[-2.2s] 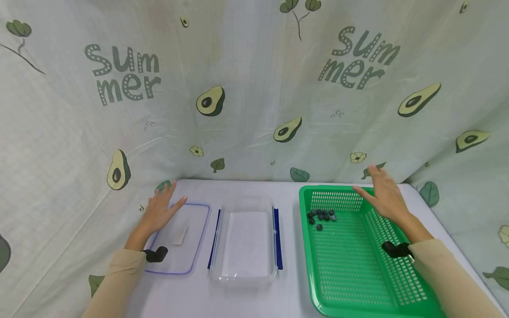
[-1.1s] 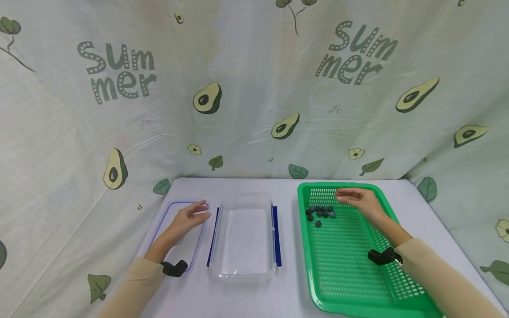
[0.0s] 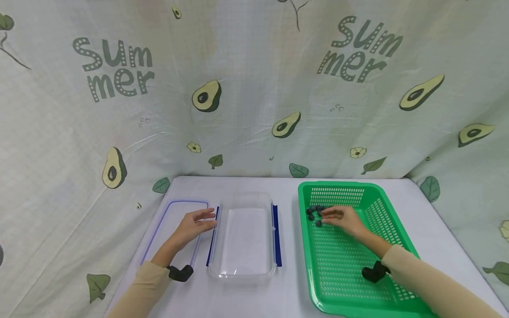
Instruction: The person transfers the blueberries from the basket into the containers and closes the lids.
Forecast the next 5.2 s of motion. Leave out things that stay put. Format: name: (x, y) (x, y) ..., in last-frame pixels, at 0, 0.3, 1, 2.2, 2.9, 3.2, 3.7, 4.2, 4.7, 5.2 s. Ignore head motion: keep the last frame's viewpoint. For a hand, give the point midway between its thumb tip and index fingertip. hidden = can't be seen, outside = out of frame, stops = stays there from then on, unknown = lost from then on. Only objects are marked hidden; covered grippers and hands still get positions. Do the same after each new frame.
dark blueberry: (319, 223) (319, 223) (318, 223) (320, 222) (322, 209) (323, 204) (318, 194) (306, 187) (288, 180) (269, 181)
right hand: (327, 221) (324, 223) (322, 227) (325, 225) (326, 213) (327, 206) (322, 197) (309, 189) (292, 181) (271, 183)

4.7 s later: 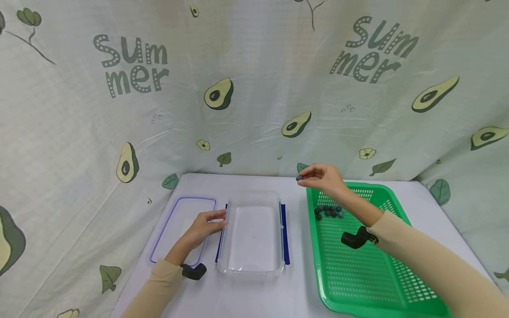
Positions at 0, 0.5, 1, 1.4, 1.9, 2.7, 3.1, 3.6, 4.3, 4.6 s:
dark blueberry: (299, 178) (280, 179) (265, 187) (261, 194) (259, 207) (262, 215) stops
right hand: (302, 180) (282, 182) (267, 190) (262, 198) (261, 212) (263, 200) (268, 192) (289, 186) (319, 193) (327, 199)

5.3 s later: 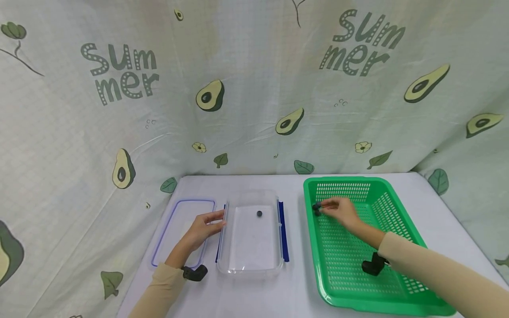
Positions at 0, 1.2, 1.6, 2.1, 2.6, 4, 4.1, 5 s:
dark blueberry: (317, 213) (316, 212) (316, 211) (316, 211) (315, 207) (301, 181) (300, 181) (268, 182)
right hand: (325, 210) (322, 214) (320, 214) (320, 213) (320, 211) (306, 184) (303, 183) (270, 185)

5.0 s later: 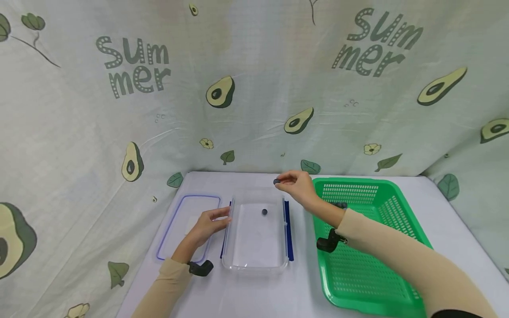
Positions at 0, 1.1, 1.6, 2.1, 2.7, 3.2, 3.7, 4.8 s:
dark blueberry: (276, 181) (263, 195) (262, 201) (261, 215) stops
right hand: (278, 184) (264, 198) (264, 204) (264, 204) (269, 196) (283, 182) (305, 183) (341, 202)

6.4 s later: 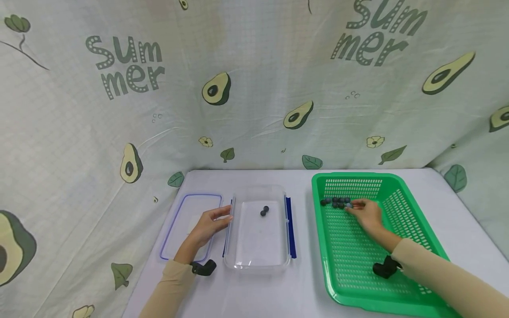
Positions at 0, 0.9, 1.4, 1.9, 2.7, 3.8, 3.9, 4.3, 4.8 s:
pale blueberry: (348, 205) (347, 205) (347, 202) (350, 193) (341, 184) (317, 179) (315, 180) (301, 181) (284, 182)
right hand: (353, 208) (352, 207) (352, 203) (355, 194) (347, 185) (320, 181) (317, 181) (304, 182) (287, 182)

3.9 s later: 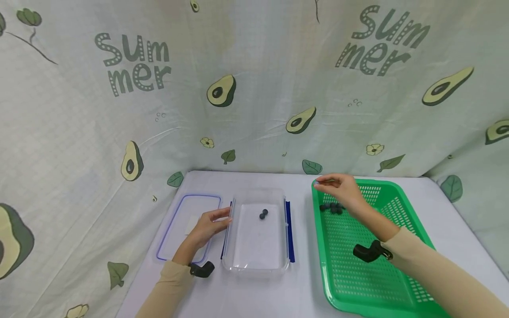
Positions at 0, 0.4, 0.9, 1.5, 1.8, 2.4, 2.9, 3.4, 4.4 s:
pale blueberry: (317, 184) (303, 184) (286, 185) (274, 187) (269, 191) (264, 199) (263, 206) (263, 206) (264, 220)
right hand: (318, 185) (306, 186) (289, 186) (275, 188) (270, 193) (266, 201) (265, 208) (265, 209) (270, 197)

